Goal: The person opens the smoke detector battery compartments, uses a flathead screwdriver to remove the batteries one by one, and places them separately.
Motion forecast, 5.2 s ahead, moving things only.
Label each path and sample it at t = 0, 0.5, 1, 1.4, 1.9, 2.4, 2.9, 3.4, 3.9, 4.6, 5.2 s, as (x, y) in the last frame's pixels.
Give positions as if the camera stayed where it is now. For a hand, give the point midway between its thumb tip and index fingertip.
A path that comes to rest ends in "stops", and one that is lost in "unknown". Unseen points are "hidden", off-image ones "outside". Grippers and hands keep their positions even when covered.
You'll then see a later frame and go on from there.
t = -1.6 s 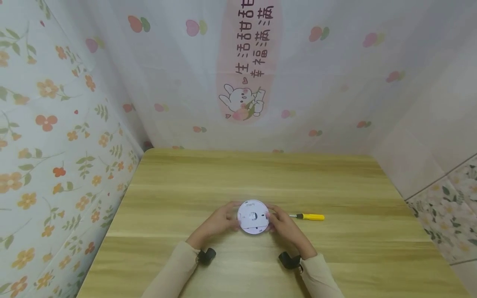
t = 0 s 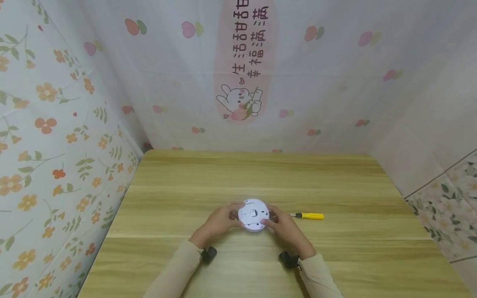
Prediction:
right hand: (265, 215) (265, 214) (266, 214) (266, 214) (267, 214) (266, 213) (261, 214) (255, 215) (253, 216) stops

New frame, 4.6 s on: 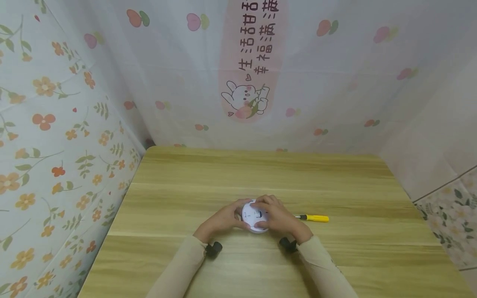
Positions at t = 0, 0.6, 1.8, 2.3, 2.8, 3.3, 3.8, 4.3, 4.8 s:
white plastic mounting plate: (258, 214) (257, 216) (257, 216) (257, 216) (258, 215) (258, 215) (258, 214) (260, 213) (272, 215)
right hand: (255, 217) (254, 218) (255, 218) (254, 219) (255, 218) (256, 217) (256, 218) (260, 215) (273, 215)

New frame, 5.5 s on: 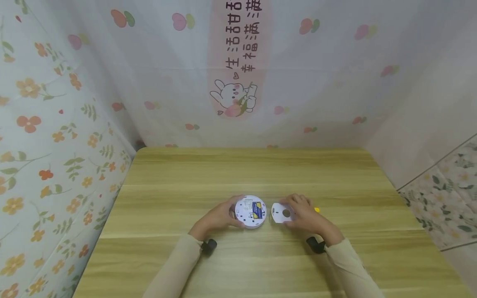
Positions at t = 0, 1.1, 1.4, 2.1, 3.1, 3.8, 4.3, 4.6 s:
white plastic mounting plate: (282, 213) (309, 232) (311, 234) stops
yellow-handled flathead screwdriver: (316, 209) (316, 209) (316, 209) (316, 209) (299, 212) (300, 212) (298, 211) (294, 210)
right hand: (284, 214) (310, 233) (311, 234) (312, 235) (299, 211) (298, 212) (295, 209) (289, 207)

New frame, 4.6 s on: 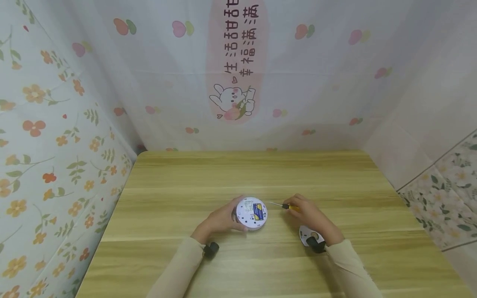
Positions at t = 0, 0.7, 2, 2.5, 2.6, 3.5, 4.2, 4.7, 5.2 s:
yellow-handled flathead screwdriver: (291, 207) (276, 210) (279, 216) (277, 215) (277, 215) (279, 218) stops
right hand: (289, 208) (274, 213) (278, 219) (275, 220) (276, 220) (279, 223) stops

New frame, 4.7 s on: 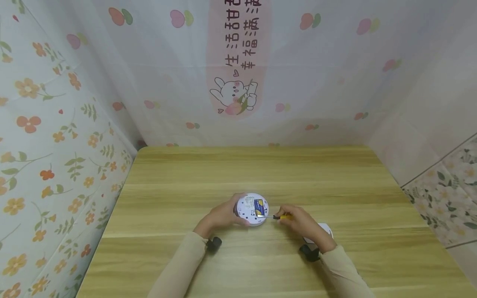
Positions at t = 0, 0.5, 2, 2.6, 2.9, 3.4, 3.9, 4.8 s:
yellow-handled flathead screwdriver: (282, 217) (282, 216) (283, 200) (281, 201) (281, 198) (282, 197) (280, 194) (278, 195)
right hand: (280, 221) (279, 220) (282, 201) (285, 202) (285, 200) (284, 198) (283, 196) (280, 196)

